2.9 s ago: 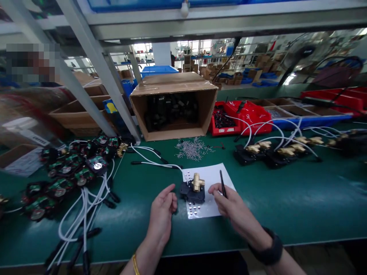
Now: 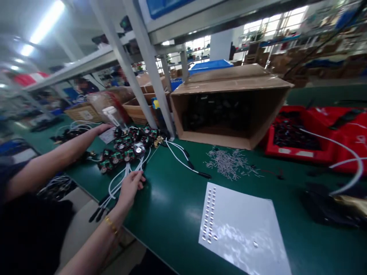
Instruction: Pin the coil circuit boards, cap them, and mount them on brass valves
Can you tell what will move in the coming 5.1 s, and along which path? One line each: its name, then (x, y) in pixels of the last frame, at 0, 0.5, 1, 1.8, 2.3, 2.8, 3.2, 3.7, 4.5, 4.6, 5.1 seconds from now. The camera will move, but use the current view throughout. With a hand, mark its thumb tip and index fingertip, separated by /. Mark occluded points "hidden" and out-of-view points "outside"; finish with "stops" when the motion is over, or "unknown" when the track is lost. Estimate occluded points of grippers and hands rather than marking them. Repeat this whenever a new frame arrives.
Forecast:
black tweezers: hidden hidden hidden hidden (257, 274) (256, 270) (256, 270) (244, 251) (224, 244) stops
black coil circuit board housing with brass valve and white cable: (139, 150) (136, 147) (164, 187) (196, 221) (193, 255) (195, 260) (194, 258) (192, 221) stops
left hand: (143, 171)/(142, 172) (140, 153)/(135, 142) (139, 194)/(166, 166) (197, 237)/(190, 202) outside/(203, 244) outside/(208, 232) outside/(207, 237) (193, 246)/(185, 201) (195, 246)/(185, 206) (196, 246)/(183, 201) (195, 245)/(184, 207)

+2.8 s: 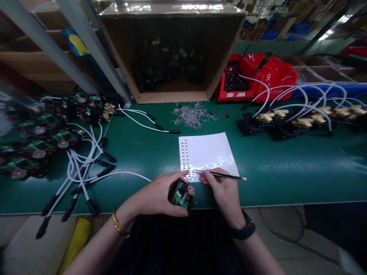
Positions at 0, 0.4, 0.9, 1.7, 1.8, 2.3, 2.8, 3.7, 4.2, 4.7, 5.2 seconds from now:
black tweezers: (222, 176) (223, 176) (218, 168) (206, 171) (206, 171) (206, 171) (205, 169) (254, 101) hidden hidden hidden
black coil circuit board housing with brass valve and white cable: (182, 195) (182, 194) (173, 171) (174, 171) (174, 169) (174, 170) (174, 169) (173, 163) stops
left hand: (186, 216)/(189, 171) (185, 215)/(189, 175) (180, 186)/(164, 158) (181, 186)/(165, 162) (182, 185)/(162, 159) (181, 185)/(164, 163) (181, 185)/(169, 160) (174, 176)/(171, 162) unknown
right hand: (204, 171)/(204, 174) (204, 172)/(206, 173) (212, 167)/(211, 168) (193, 170)/(193, 171) (192, 170)/(193, 170) (189, 171)/(190, 170) (190, 169)/(191, 169) (214, 113)/(209, 110) (147, 79)/(152, 79) (216, 144)/(208, 139) (212, 156)/(208, 142)

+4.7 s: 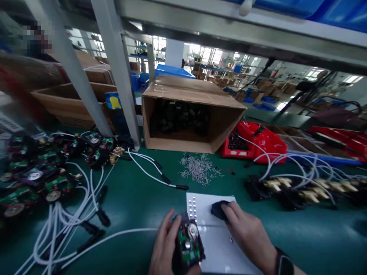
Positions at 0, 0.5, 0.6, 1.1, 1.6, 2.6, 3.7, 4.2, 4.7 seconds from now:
black tweezers: hidden hidden (248, 216) (233, 237) (214, 262) hidden (222, 177) (230, 222) (226, 222)
black coil circuit board housing with brass valve and white cable: (186, 241) (186, 241) (191, 249) (205, 254) (186, 261) (197, 213) (200, 229) stops
black plastic cap: (221, 209) (222, 217) (237, 221) (216, 251) (192, 255) (196, 224) (200, 242) stops
right hand: (232, 217)/(222, 208) (231, 236)/(223, 212) (238, 232)/(227, 213) (219, 262)/(209, 237) outside/(194, 246) (218, 245)/(205, 224) (218, 186)/(218, 185) (220, 230)/(219, 225) (220, 227)/(216, 225)

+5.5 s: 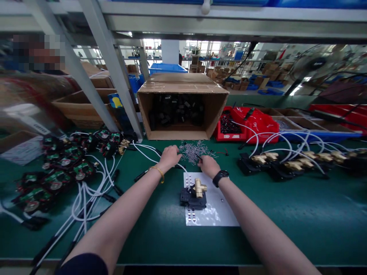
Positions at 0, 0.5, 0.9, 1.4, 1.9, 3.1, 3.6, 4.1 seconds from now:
black tweezers: (222, 193) (229, 197) (219, 207) (210, 221) hidden hidden hidden hidden
black coil circuit board housing with brass valve and white cable: (82, 171) (82, 171) (82, 171) (82, 171) (82, 171) (82, 171) (79, 169) (142, 181)
left hand: (179, 155)/(177, 155) (170, 163)/(170, 160) (185, 210)/(186, 211) (191, 206)/(186, 210) (170, 179)/(168, 179) (118, 199)/(112, 192) (87, 177)/(81, 161) (132, 191)/(132, 160)
right hand: (199, 165)/(200, 164) (213, 196)/(214, 194) (209, 207)/(209, 206) (215, 220)/(204, 208) (201, 210)/(200, 184) unknown

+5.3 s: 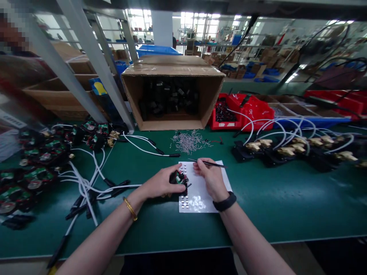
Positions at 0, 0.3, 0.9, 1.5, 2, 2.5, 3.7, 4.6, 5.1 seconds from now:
black tweezers: (210, 163) (208, 165) (206, 164) (206, 166) (206, 165) (206, 165) (202, 186) (201, 183) (186, 115)
black coil circuit board housing with brass valve and white cable: (172, 180) (181, 180) (180, 178) (181, 178) (180, 178) (179, 179) (171, 189) (169, 187) (171, 185)
right hand: (201, 160)/(198, 163) (196, 161)/(196, 164) (194, 160)/(195, 165) (194, 161)/(195, 166) (195, 162)/(195, 165) (194, 162)/(197, 164) (188, 187)/(189, 185) (185, 189)/(185, 188) (190, 117)/(189, 114)

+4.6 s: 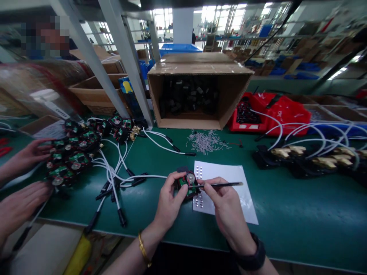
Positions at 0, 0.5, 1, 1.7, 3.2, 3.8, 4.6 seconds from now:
black tweezers: (219, 185) (204, 115) (232, 134) (217, 169) hidden (243, 171) hidden
black coil circuit board housing with brass valve and white cable: (187, 184) (189, 184) (190, 185) (200, 191) (212, 211) (208, 198) (197, 179)
black plastic cap: hidden hidden (221, 147) (219, 185) hidden (237, 183) (263, 193)
right hand: (202, 188)/(202, 187) (209, 117)/(208, 114) (222, 135)/(226, 145) (222, 173)/(216, 184) unknown

